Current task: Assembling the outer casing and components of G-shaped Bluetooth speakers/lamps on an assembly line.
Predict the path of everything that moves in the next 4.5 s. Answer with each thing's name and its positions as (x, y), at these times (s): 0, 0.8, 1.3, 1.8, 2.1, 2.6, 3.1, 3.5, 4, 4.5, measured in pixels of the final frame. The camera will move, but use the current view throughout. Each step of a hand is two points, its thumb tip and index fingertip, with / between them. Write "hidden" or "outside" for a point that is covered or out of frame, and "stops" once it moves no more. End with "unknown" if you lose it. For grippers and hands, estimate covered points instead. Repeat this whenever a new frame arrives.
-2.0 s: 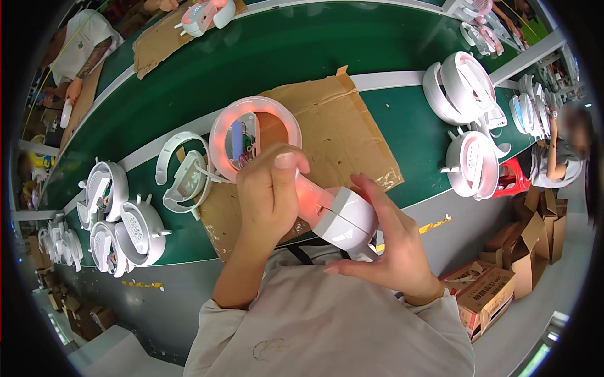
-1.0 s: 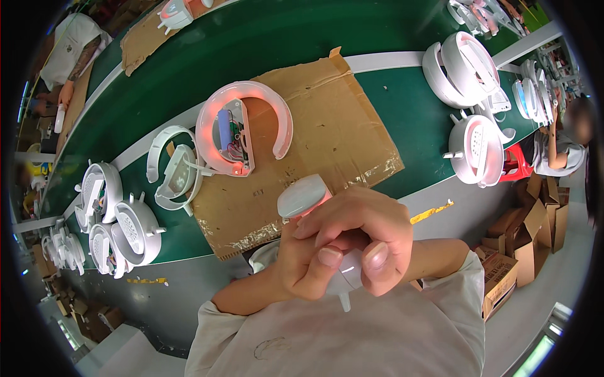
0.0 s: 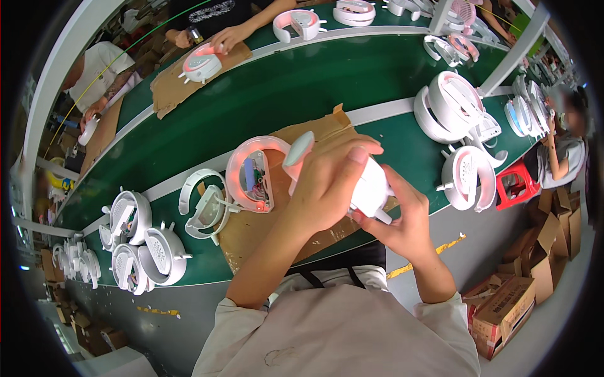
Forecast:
assembled white G-shaped lamp: (347, 179) (362, 223) (361, 217) (346, 228) (346, 233) (376, 205) (353, 129) (225, 62) (233, 44) (233, 44)
white front casing with display: (443, 51) (443, 51) (443, 51) (443, 51) (443, 51) (443, 51) (443, 51) (443, 51) (424, 20) outside
glowing lamp half with battery: (462, 46) (462, 46) (462, 46) (462, 46) (462, 46) (462, 46) (462, 46) (462, 46) (462, 46) (424, 19)
left hand: (357, 146)/(374, 152) (332, 214)/(363, 230) unknown
right hand: (357, 214)/(377, 169) (422, 253)/(374, 180) (372, 293)/(325, 254) (375, 279)/(325, 260) (371, 288)/(318, 268) (394, 221)/(381, 163) (382, 146)/(382, 120) (347, 124)/(349, 117) (393, 64)/(405, 62) (385, 59)/(404, 55)

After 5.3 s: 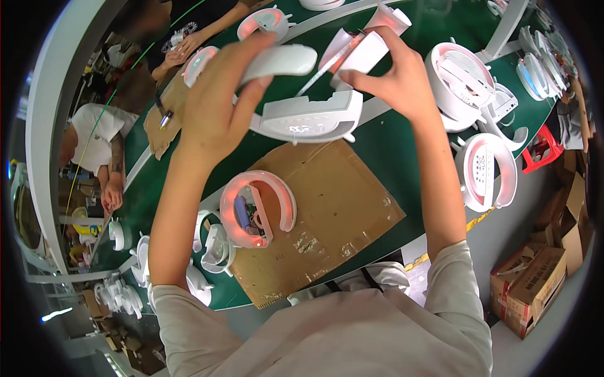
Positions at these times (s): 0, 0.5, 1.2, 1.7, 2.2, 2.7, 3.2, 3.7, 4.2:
white front casing with display: (297, 102) (298, 236) (161, 342) (308, 273) (319, 260) (314, 262) (312, 269) (318, 273) (308, 260)
glowing lamp half with battery: (361, 49) (343, 239) (353, 261) (370, 257) (328, 276) (316, 282) (329, 270) (336, 271) (313, 273)
left hand: (263, 78)/(270, 41) (317, 159)/(321, 145) (274, 278)/(232, 179) (354, 294)/(318, 216) (354, 276)/(348, 225) (351, 286)/(337, 240) (331, 283)/(326, 255) (339, 284)/(340, 267) (335, 278)/(335, 248)
right hand: (352, 77)/(364, 37) (399, 183)/(358, 166) (403, 250)/(377, 204) (446, 217)/(397, 190) (373, 269)/(349, 205) (367, 264)/(348, 204) (356, 279)/(347, 223) (358, 297)/(346, 239) (346, 274)/(345, 218)

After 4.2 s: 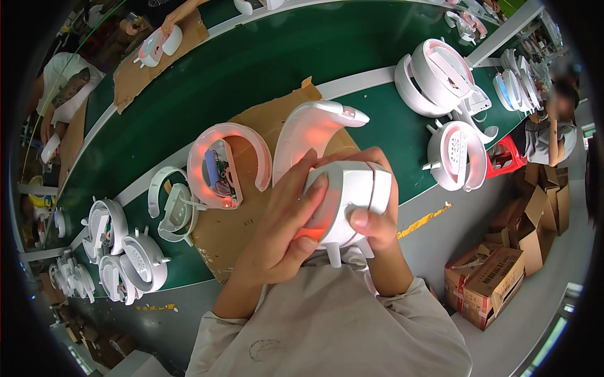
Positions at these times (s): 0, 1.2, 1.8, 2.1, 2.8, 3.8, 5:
white front casing with display: (328, 188) (333, 244) (332, 239) (305, 275) (345, 169) (317, 293) (327, 209)
glowing lamp half with battery: (363, 181) (322, 172) (349, 254) (325, 272) (353, 189) (307, 312) (355, 192)
left hand: (327, 236)/(333, 198) (323, 272)/(254, 198) (275, 265)/(273, 211) (295, 221)/(332, 177) (344, 194)/(323, 149) (344, 266)/(341, 217) (292, 143)/(281, 137)
right hand: (348, 225)/(343, 167) (410, 289)/(385, 190) (430, 174)/(355, 172) (359, 205)/(308, 249) (417, 152)/(367, 153) (363, 240)/(278, 201) (308, 141)/(301, 137)

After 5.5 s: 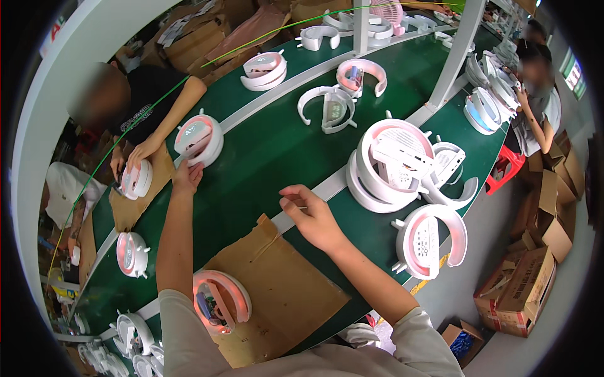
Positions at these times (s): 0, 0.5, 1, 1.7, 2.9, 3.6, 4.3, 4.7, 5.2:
white front casing with display: (195, 138) (201, 112) stops
glowing lamp half with battery: (207, 145) (211, 111) stops
white front casing with display: (328, 108) (318, 106) (280, 94) (286, 87) (207, 332) outside outside outside (262, 366)
glowing lamp half with battery: (360, 77) (360, 77) (342, 78) (335, 88) (227, 336) (315, 359) (318, 354) outside outside
left hand: (187, 156)/(193, 160) (284, 129)/(289, 120) (261, 93)/(256, 82) (264, 100)/(264, 94) (202, 240)/(245, 227) outside/(157, 333) outside/(259, 327) (319, 363)/(286, 330) (299, 357)/(283, 338)
right hand: (284, 201)/(284, 193) (321, 123)/(342, 114) (305, 115)/(321, 91) (295, 123)/(307, 98) (260, 294)/(261, 251) (404, 298)/(333, 288) (389, 281)/(336, 281) (355, 331)/(318, 300) (302, 340)/(304, 286)

